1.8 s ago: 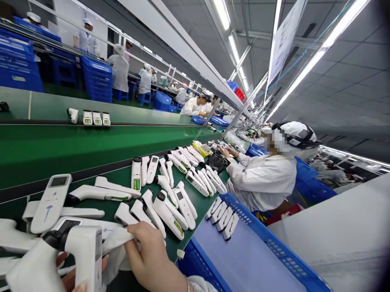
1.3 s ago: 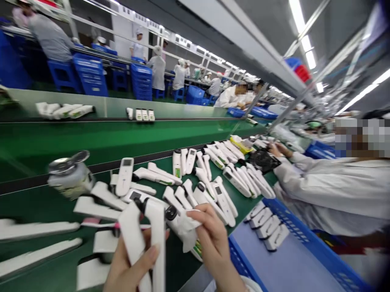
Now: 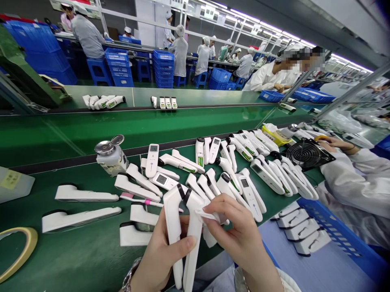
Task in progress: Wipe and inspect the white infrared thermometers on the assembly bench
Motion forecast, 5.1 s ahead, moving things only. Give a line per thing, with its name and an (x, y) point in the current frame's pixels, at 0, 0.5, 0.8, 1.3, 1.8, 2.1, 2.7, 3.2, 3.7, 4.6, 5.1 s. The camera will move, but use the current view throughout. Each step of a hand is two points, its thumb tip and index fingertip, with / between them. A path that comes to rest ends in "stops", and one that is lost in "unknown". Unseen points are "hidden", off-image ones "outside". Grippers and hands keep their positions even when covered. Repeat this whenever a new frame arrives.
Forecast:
white infrared thermometer: (174, 231) (176, 233) (177, 234) (178, 235) (178, 236) (178, 236) (178, 235) (178, 235) (176, 235) (178, 236) (179, 238)
white infrared thermometer: (194, 237) (194, 239) (196, 241) (196, 242) (196, 242) (197, 242) (197, 242) (197, 242) (196, 241) (197, 243) (198, 244)
white wiping cloth: (208, 221) (210, 217) (211, 212) (211, 212) (211, 212) (211, 212) (211, 212) (212, 211) (214, 205) (215, 213) (218, 219)
left hand: (195, 232)/(185, 212) (196, 233)/(185, 208) (197, 234)/(184, 206) (197, 234)/(184, 207) (200, 235)/(186, 210) (200, 235)/(186, 211) (199, 234)/(186, 209) (200, 236)/(187, 211) (197, 235)/(185, 206) (199, 238)/(189, 211) (200, 241)/(189, 209)
right hand: (209, 213)/(204, 210) (211, 211)/(207, 207) (211, 210)/(205, 207) (212, 212)/(206, 209) (212, 212)/(207, 209) (212, 213)/(207, 208) (211, 213)/(207, 210) (212, 213)/(206, 211) (220, 212)/(212, 207) (214, 212)/(212, 208) (214, 217)/(219, 211)

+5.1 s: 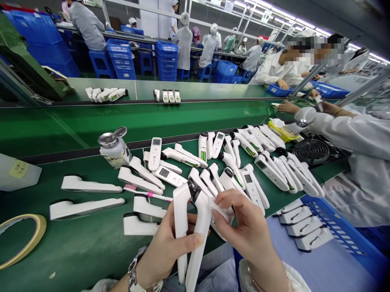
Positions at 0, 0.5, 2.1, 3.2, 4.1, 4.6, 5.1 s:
white infrared thermometer: (181, 230) (179, 230) (65, 265) stops
white infrared thermometer: (199, 236) (197, 236) (105, 259) hidden (132, 250) (133, 250) (132, 247)
white wiping cloth: (221, 213) (219, 217) (182, 208) stops
small scrap of tape: (52, 276) (52, 276) hidden hidden hidden hidden (102, 263)
left hand: (202, 233)/(191, 202) (201, 233)/(190, 203) (81, 270)/(88, 227) (20, 279)/outside (34, 280)/(41, 288) (33, 281)/(38, 291) (77, 273)/(86, 278)
right hand: (217, 210)/(222, 205) (222, 215)/(227, 211) (120, 257)/(122, 214) unknown

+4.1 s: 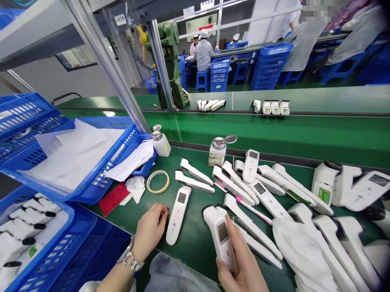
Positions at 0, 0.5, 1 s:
white infrared thermometer: (223, 242) (224, 243) (232, 240)
left hand: (166, 211)/(167, 217) (166, 211)/(166, 218) (215, 229)/(216, 236)
right hand: (223, 251)/(226, 218) (225, 249)/(225, 217) (228, 255)/(243, 220)

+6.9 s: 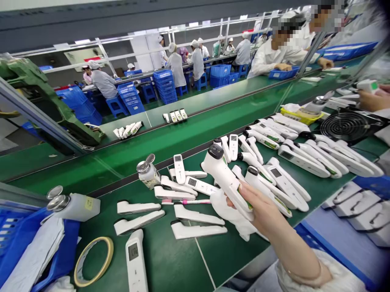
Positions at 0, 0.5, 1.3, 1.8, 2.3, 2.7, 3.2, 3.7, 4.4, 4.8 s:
white infrared thermometer: hidden hidden (209, 221) (203, 221) (202, 220) (212, 231) (205, 225) (198, 218) (198, 217) (181, 213)
white infrared thermometer: (227, 182) (229, 195) (220, 208) (216, 224) (212, 219) (222, 227) (217, 231) (207, 217) (207, 215) (190, 210)
white wiping cloth: (232, 214) (232, 214) (232, 214) (232, 214) (232, 201) (198, 195) (214, 202) (227, 266) (225, 214) (227, 211)
right hand: (238, 185)/(227, 192) (229, 210)/(222, 202) (232, 240)/(223, 215) (232, 234)/(219, 214) (245, 204)/(239, 202) (209, 200)/(199, 199) (229, 207)/(212, 205) (244, 271)/(230, 264) (232, 205)/(224, 201) (204, 203)/(199, 206)

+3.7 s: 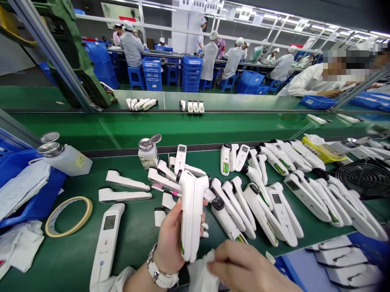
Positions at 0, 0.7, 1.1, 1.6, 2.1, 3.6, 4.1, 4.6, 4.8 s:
white infrared thermometer: (187, 215) (187, 214) (172, 204) (168, 207) (173, 208) (183, 234) (183, 232) (185, 235) (187, 232)
white infrared thermometer: (197, 217) (197, 215) (182, 204) (179, 207) (184, 208) (205, 233) (205, 233) (206, 234) (208, 231)
white wiping cloth: (202, 274) (214, 220) (217, 219) (221, 217) stops
pink and white toothbrush: (168, 191) (168, 191) (168, 191) (223, 169) (216, 255) (223, 176) stops
left hand: (183, 198)/(206, 200) (182, 199)/(202, 198) (168, 193)/(185, 186) (163, 193)/(182, 186) (167, 194)/(190, 191) (181, 220)/(211, 216) (179, 216)/(197, 198) (179, 222)/(204, 203) (183, 229)/(205, 211)
right hand: (219, 287)/(206, 273) (224, 214)/(216, 207) (195, 202)/(189, 203) (231, 188)/(221, 182) (244, 252)/(226, 236) (211, 258)/(194, 229) (222, 239)/(190, 225) unknown

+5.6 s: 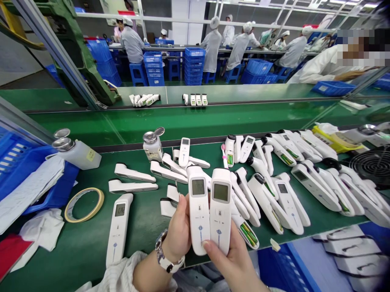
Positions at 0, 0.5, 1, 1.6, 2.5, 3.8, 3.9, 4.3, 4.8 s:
white infrared thermometer: (199, 211) (199, 205) (196, 208) (193, 208) (188, 210) (195, 212) (194, 211) (197, 208) (208, 218)
white infrared thermometer: (221, 212) (218, 205) (213, 206) (218, 205) (218, 208) (213, 214) (211, 212) (214, 204) (233, 215)
left hand: (184, 192)/(209, 193) (190, 191)/(203, 190) (184, 187)/(201, 187) (186, 189)/(200, 196) (181, 186)/(201, 191) (190, 191)/(212, 185) (188, 189)/(210, 184) (201, 205)/(198, 182) (203, 219)/(212, 189)
right hand: (207, 236)/(211, 209) (214, 230)/(223, 200) (213, 231)/(220, 203) (217, 230)/(226, 205) (217, 230)/(225, 206) (221, 213)/(206, 202) (232, 213)/(215, 222) (207, 221)/(207, 202) (219, 225)/(223, 216)

